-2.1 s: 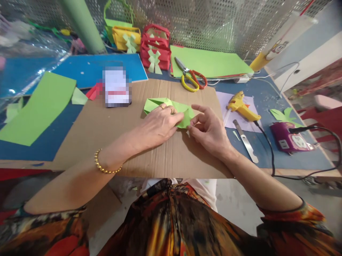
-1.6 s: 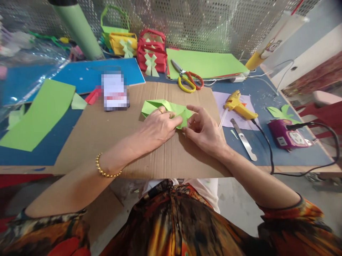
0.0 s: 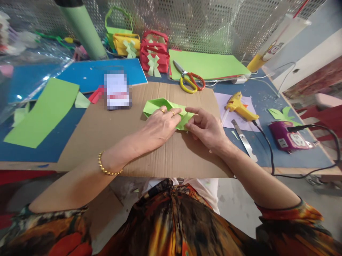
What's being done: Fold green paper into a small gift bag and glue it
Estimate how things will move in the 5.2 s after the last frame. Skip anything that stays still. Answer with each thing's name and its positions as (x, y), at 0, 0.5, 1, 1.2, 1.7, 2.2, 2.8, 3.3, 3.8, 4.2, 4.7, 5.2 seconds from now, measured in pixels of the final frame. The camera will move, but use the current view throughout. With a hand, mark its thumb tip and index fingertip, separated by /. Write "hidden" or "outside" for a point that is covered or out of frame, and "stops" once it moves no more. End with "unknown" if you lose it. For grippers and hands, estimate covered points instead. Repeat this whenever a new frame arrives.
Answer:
folded green paper: (168, 112) (168, 112) (168, 112) (168, 113) (168, 112) (169, 112) (169, 112) (170, 112) (169, 111) (171, 110) (171, 116) (172, 129)
left hand: (174, 123)/(177, 125) (173, 122)/(177, 125) (174, 123)/(177, 125) (174, 122)/(179, 124) (174, 124)/(180, 124) (170, 127)/(174, 129) (179, 127)/(178, 125) (179, 127)/(178, 125) (177, 126)/(176, 125) (179, 126)/(177, 127) (162, 107)/(167, 104) (173, 120)/(168, 122)
right hand: (185, 125)/(184, 112) (187, 129)/(183, 109) (187, 127)/(182, 109) (187, 126)/(182, 118) (185, 127)/(178, 125) (188, 129)/(182, 133) (198, 126)/(189, 129) (190, 134)/(187, 139) (175, 145)/(174, 125) (171, 151)/(174, 126) (173, 149)/(179, 133) (181, 150)/(181, 140)

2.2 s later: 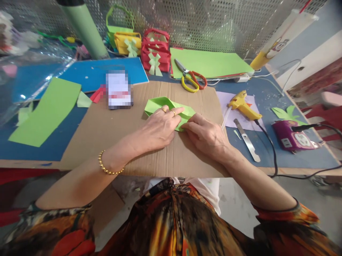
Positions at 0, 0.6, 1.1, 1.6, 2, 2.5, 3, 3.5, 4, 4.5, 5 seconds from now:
folded green paper: (170, 111) (170, 111) (171, 111) (170, 110) (172, 110) (172, 115) (173, 129) stops
left hand: (171, 126)/(175, 128) (180, 127)/(179, 124) (180, 126)/(179, 125) (178, 125)/(177, 124) (180, 126)/(179, 126) (163, 106)/(168, 103) (174, 119)/(169, 121) (178, 126)/(178, 122) (179, 125)/(176, 121) (181, 127)/(185, 114) (179, 126)/(182, 116)
right hand: (190, 129)/(183, 132) (199, 125)/(190, 129) (191, 134)/(189, 139) (176, 145)/(175, 124) (172, 150)/(175, 125) (174, 148)/(180, 132) (182, 149)/(182, 139) (209, 131)/(200, 120) (201, 108)/(197, 113) (191, 115)/(185, 118) (198, 112)/(191, 115)

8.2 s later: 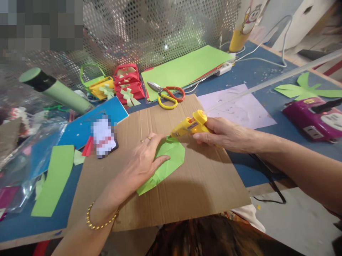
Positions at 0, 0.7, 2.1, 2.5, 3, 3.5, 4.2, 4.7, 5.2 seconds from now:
yellow hot glue gun: (192, 126) (191, 127) (193, 125) (191, 126) (190, 124) (191, 125) (220, 134) (220, 145) (214, 146)
left hand: (170, 153)/(167, 140) (170, 154)/(167, 142) (169, 154)/(168, 144) (169, 153)/(167, 146) (170, 153)/(168, 145) (170, 154)/(166, 147) (175, 159)/(167, 151) (171, 155)/(170, 144) (171, 155)/(168, 143)
right hand: (191, 136)/(202, 137) (191, 136)/(203, 138) (190, 136)/(203, 138) (190, 135)/(204, 137) (189, 135)/(200, 137) (190, 134)/(203, 137) (216, 143)/(226, 150) (218, 156)/(230, 160) (214, 158)/(227, 161)

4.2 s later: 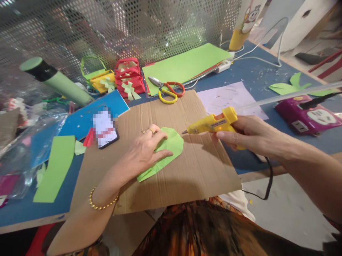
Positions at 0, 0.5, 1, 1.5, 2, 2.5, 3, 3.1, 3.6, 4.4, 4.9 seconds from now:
yellow hot glue gun: (216, 124) (215, 134) (210, 135) (208, 135) stops
left hand: (173, 149)/(166, 142) (170, 146)/(169, 136) (170, 145)/(167, 135) (170, 145)/(168, 132) (171, 147)/(167, 131) (169, 144)/(169, 129) (167, 143)/(181, 136) (168, 144)/(181, 137) (169, 145)/(179, 139) stops
right hand: (212, 132)/(221, 141) (213, 144)/(224, 149) (209, 146)/(222, 150) (208, 145)/(224, 150) (207, 145)/(218, 149) (207, 144)/(221, 148) (205, 145)/(220, 149) (205, 144)/(219, 149) (205, 144)/(216, 148) stops

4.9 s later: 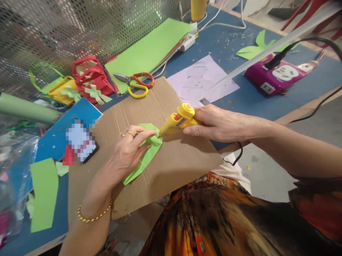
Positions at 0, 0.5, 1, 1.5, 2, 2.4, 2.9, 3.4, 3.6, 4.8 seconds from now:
yellow hot glue gun: (180, 120) (191, 106) (190, 108) (190, 108) (190, 107) (190, 107) (176, 103) (176, 107) stops
left hand: (148, 142)/(156, 133) (148, 143)/(155, 135) (148, 142)/(159, 141) (146, 143)/(160, 142) (144, 143)/(160, 141) (146, 146)/(161, 142) (148, 147)/(152, 142) (148, 148)/(150, 142) (149, 149)/(152, 137) (150, 150)/(152, 136)
right hand: (181, 131)/(192, 132) (190, 118)/(199, 120) (189, 119)/(203, 120) (189, 118)/(203, 121) (189, 120)/(202, 121) (189, 118)/(203, 122) (172, 114)/(188, 115) (173, 116)/(188, 123) stops

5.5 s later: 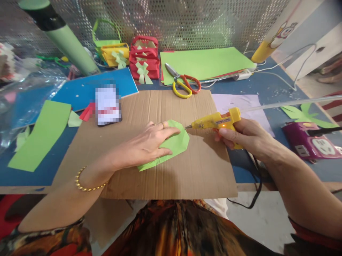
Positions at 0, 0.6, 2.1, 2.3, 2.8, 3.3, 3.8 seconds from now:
yellow hot glue gun: (221, 122) (221, 121) (217, 124) (216, 124) (214, 125) (214, 124) (211, 125)
left hand: (169, 148)/(180, 134) (169, 148)/(180, 140) (168, 145)/(171, 152) (169, 145)/(171, 153) (168, 146)/(170, 153) (169, 145)/(171, 153) (171, 146)/(175, 150)
right hand: (216, 130)/(219, 141) (215, 130)/(218, 141) (212, 132)/(215, 141) (212, 131)/(216, 141) (210, 133)/(216, 141) stops

